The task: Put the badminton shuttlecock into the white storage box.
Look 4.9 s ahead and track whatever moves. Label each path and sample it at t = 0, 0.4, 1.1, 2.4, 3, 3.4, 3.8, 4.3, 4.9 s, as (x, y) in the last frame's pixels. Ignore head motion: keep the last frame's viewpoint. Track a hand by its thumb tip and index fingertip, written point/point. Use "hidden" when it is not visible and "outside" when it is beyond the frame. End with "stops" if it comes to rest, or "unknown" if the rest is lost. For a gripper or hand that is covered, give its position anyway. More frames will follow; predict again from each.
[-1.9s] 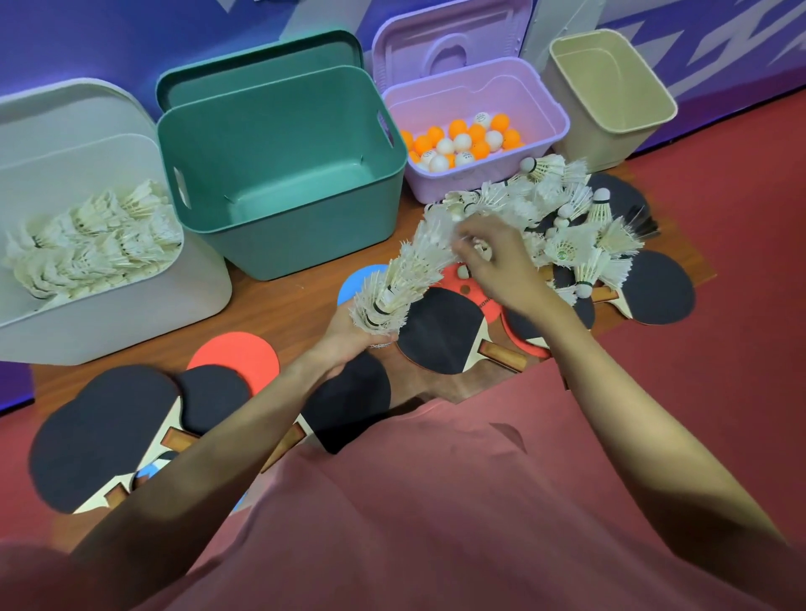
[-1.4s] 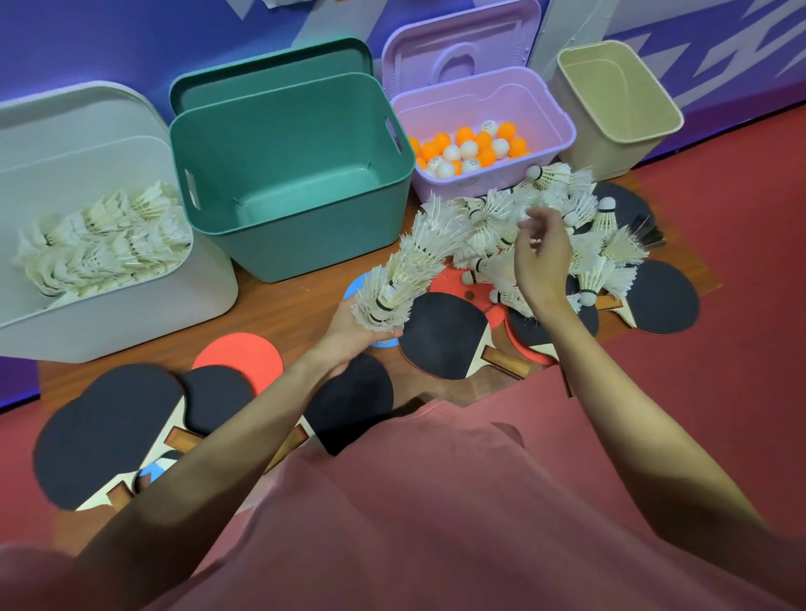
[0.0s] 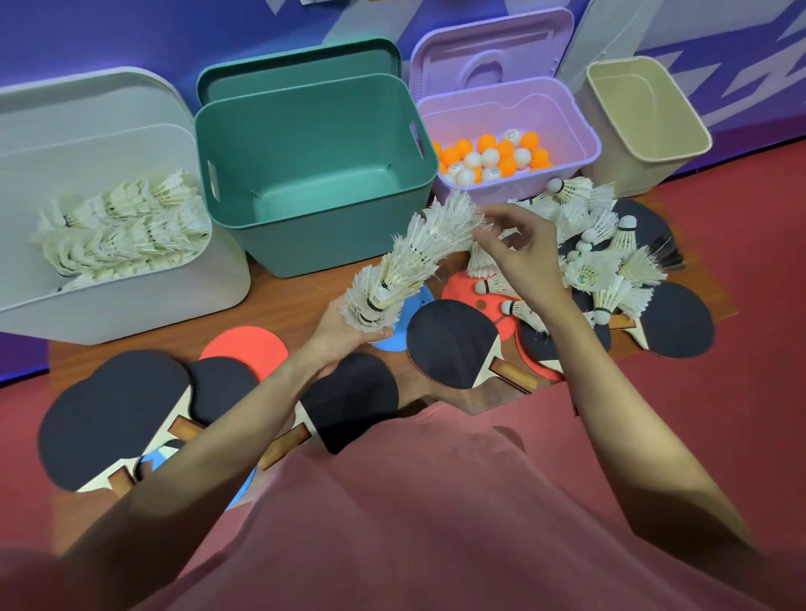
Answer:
long stack of white shuttlecocks: (411, 261) (412, 246) (397, 240) (94, 210) (137, 265) (136, 267) (125, 255) (125, 255) hidden
left hand: (393, 338)/(383, 293) (397, 322)/(388, 279) (377, 321)/(370, 281) (41, 277)/(4, 235) (85, 300)/(90, 268) (98, 303)/(100, 270) (81, 244)/(68, 210) (382, 315)/(388, 292) (393, 283)/(385, 267)
right hand: (475, 230)/(475, 215) (511, 221)/(507, 212) (508, 227)/(507, 239) (185, 193)/(169, 171) (201, 226)/(188, 230) (186, 229)/(183, 235) (228, 231)/(217, 212) (490, 311)/(487, 286) (422, 270)/(428, 220)

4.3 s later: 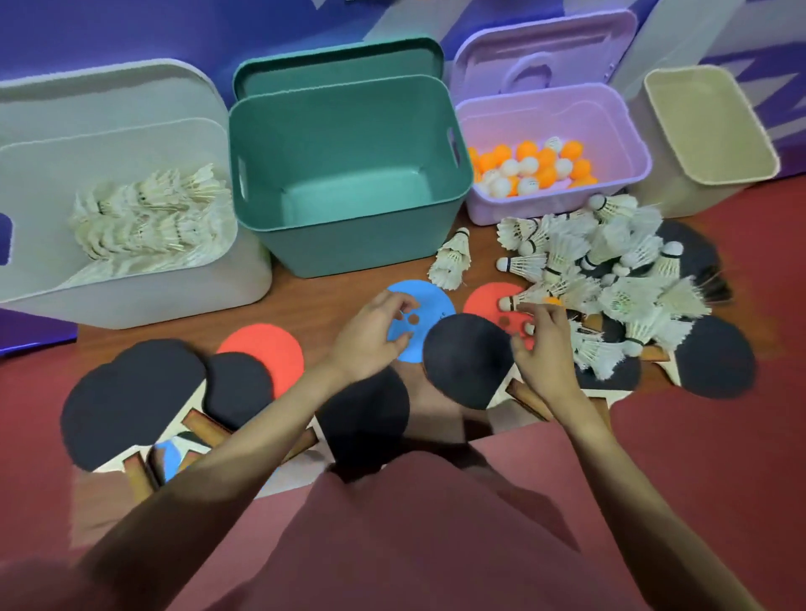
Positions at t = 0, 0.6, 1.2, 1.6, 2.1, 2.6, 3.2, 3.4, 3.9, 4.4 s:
stack of nested white shuttlecocks: (451, 259) (456, 256) (505, 298) (519, 304) (537, 301) (565, 305) (533, 315) (520, 324) (513, 334) (497, 337)
short bunch of white shuttlecocks: (589, 352) (589, 352) (589, 352) (589, 352) (589, 352) (589, 352) (589, 352) (584, 345) (567, 335) (605, 325)
left hand: (404, 332)/(412, 308) (418, 296)/(411, 278) (501, 326)/(499, 272) (512, 330)/(513, 290) (538, 330)/(526, 294) (556, 339)/(561, 289) (535, 350)/(523, 305) (523, 359)/(511, 318) (514, 365)/(505, 328) (493, 364)/(489, 329)
right hand: (517, 336)/(516, 309) (448, 283)/(459, 231) (515, 302)/(514, 301) (595, 285)/(594, 286) (631, 304)/(628, 301) (582, 316)/(565, 318) (652, 318)/(646, 307) (617, 345)/(639, 347) (570, 349)/(601, 322) (625, 338)/(650, 304)

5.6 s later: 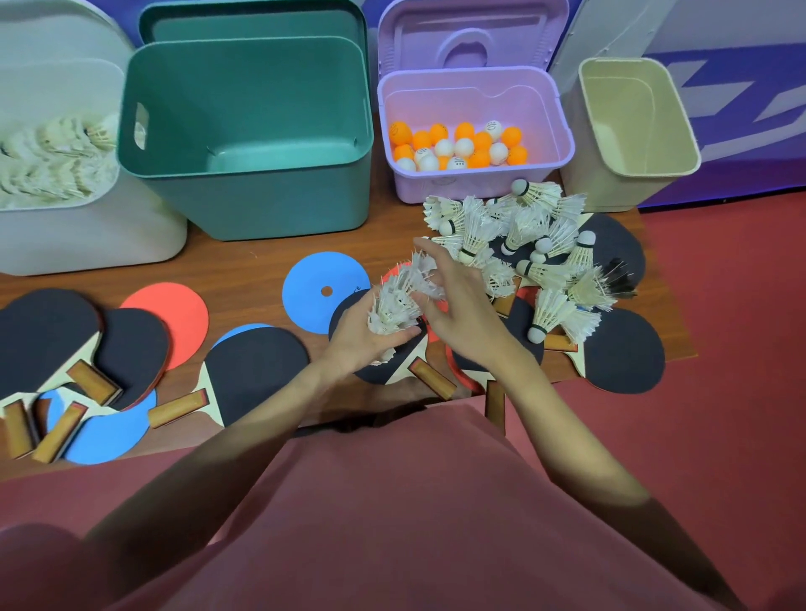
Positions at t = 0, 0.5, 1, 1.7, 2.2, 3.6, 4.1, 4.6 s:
stack of nested white shuttlecocks: (401, 297) (404, 265) (382, 262) (391, 254) (382, 250) (349, 230) (344, 247) (353, 251)
white shuttlecock: (441, 282) (441, 282) (441, 282) (441, 282) (441, 282) (441, 282) (411, 272) (393, 219)
left hand: (421, 330)/(403, 293) (404, 304)/(393, 276) (386, 299)/(372, 268) (388, 297)/(375, 263) (377, 300)/(364, 269) (348, 286)/(335, 254) (340, 299)/(326, 264) (347, 302)/(336, 268)
right hand: (417, 292)/(418, 240) (479, 220)/(477, 204) (500, 238)/(493, 244) (441, 244)/(436, 244) (472, 277)/(466, 261) (448, 234)/(456, 221) (432, 271)/(434, 245) (415, 226)/(406, 222)

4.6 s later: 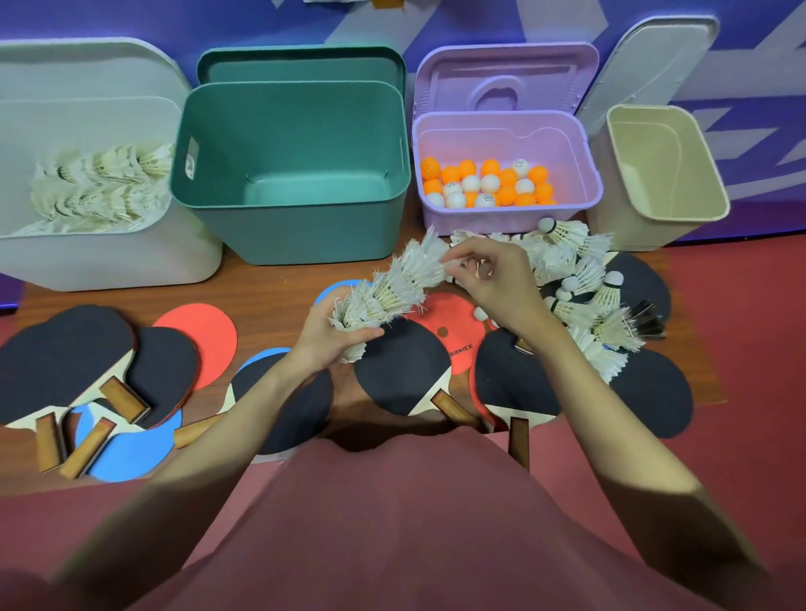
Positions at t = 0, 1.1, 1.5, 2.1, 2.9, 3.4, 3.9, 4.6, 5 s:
stack of nested white shuttlecocks: (390, 287) (377, 285) (298, 289) (95, 178) (130, 232) (123, 227) (108, 223) stops
white shuttlecock: hidden (475, 266) (319, 245) hidden hidden hidden hidden hidden hidden
left hand: (379, 335)/(371, 301) (361, 342)/(350, 304) (253, 348)/(242, 313) outside outside/(38, 203) outside/(28, 176) (240, 301)/(250, 246) (457, 326)/(466, 294) (493, 311)/(483, 308)
right hand: (451, 265)/(443, 261) (486, 270)/(495, 254) (336, 250)/(327, 234) (137, 174)/(131, 133) (150, 215)/(145, 194) (118, 191)/(126, 158) (339, 284)/(371, 240) (551, 292)/(564, 259) (566, 283)/(562, 286)

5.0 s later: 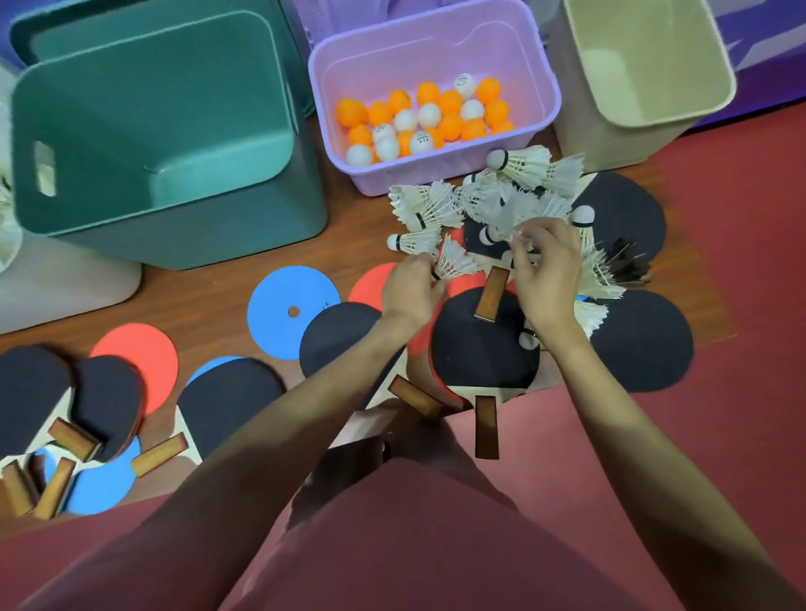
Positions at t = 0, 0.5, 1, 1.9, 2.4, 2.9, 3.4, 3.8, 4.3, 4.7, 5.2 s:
stack of white feather shuttlecocks: (452, 262) (448, 275) (395, 290) (332, 280) (327, 262) (338, 258) (328, 261) (322, 248) (311, 243) (300, 253) (340, 250)
white shuttlecock: (509, 219) (499, 240) (396, 285) hidden hidden hidden hidden hidden hidden hidden hidden
white shuttlecock: (416, 242) (416, 242) (416, 242) (389, 236) (334, 246) hidden hidden hidden hidden hidden hidden
nested white shuttlecocks: (437, 207) (437, 207) (437, 207) (437, 207) (437, 207) (429, 216) (335, 215) (311, 230) hidden hidden hidden
white shuttlecock: (407, 202) (407, 202) (407, 202) (407, 202) (407, 202) (407, 202) (407, 202) (407, 202) (411, 206) (357, 187) (344, 230)
left hand: (442, 280)/(431, 279) (443, 299)/(425, 287) (414, 318)/(388, 270) (329, 307)/(311, 266) (337, 298)/(323, 252) (330, 293)/(315, 258) (322, 297)/(309, 261) (338, 288)/(321, 243) (311, 286)/(294, 249) (298, 296)/(288, 262) (354, 299)/(337, 247)
right hand: (517, 236)/(514, 240) (513, 254)/(507, 254) (412, 305)/(400, 298) (397, 243)/(403, 247) (328, 269)/(324, 265) (435, 234)/(435, 232) (341, 237)/(340, 242) (321, 249)/(319, 236) (404, 209)/(411, 186) (356, 204)/(359, 204) (346, 259)/(345, 257)

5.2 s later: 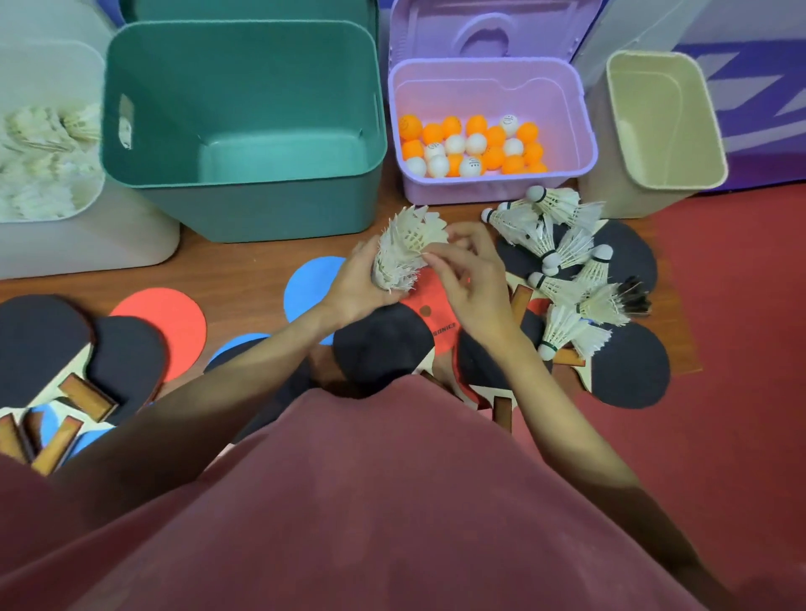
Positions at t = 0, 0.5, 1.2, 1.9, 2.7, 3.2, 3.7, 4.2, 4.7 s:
stack of white feather shuttlecocks: (407, 248) (449, 273) (465, 295) (482, 294) (443, 278) (442, 278) (463, 265) (499, 266) (504, 277)
white shuttlecock: (558, 330) (558, 330) (562, 335) (509, 275) hidden hidden hidden hidden hidden
white shuttlecock: (539, 238) (539, 238) (539, 238) (539, 238) (526, 228) (516, 213) (486, 237) hidden hidden
black and white nested shuttlecocks: (618, 301) (618, 301) (618, 301) (618, 301) (618, 301) (618, 301) (618, 301) (616, 300) (638, 245)
left hand: (415, 293)/(400, 245) (456, 312)/(445, 271) (467, 334)/(465, 294) (479, 329)/(478, 290) (446, 321)/(433, 282) (439, 320)/(432, 281) (452, 309)/(447, 275) (481, 313)/(480, 278) (486, 318)/(487, 279)
right hand: (429, 256)/(424, 254) (486, 294)/(484, 264) (565, 339)/(581, 317) (514, 296)/(500, 294) (537, 253)/(545, 210) (524, 237)/(532, 236) (503, 263)/(497, 248) (632, 297)/(642, 287) (675, 267)/(669, 261)

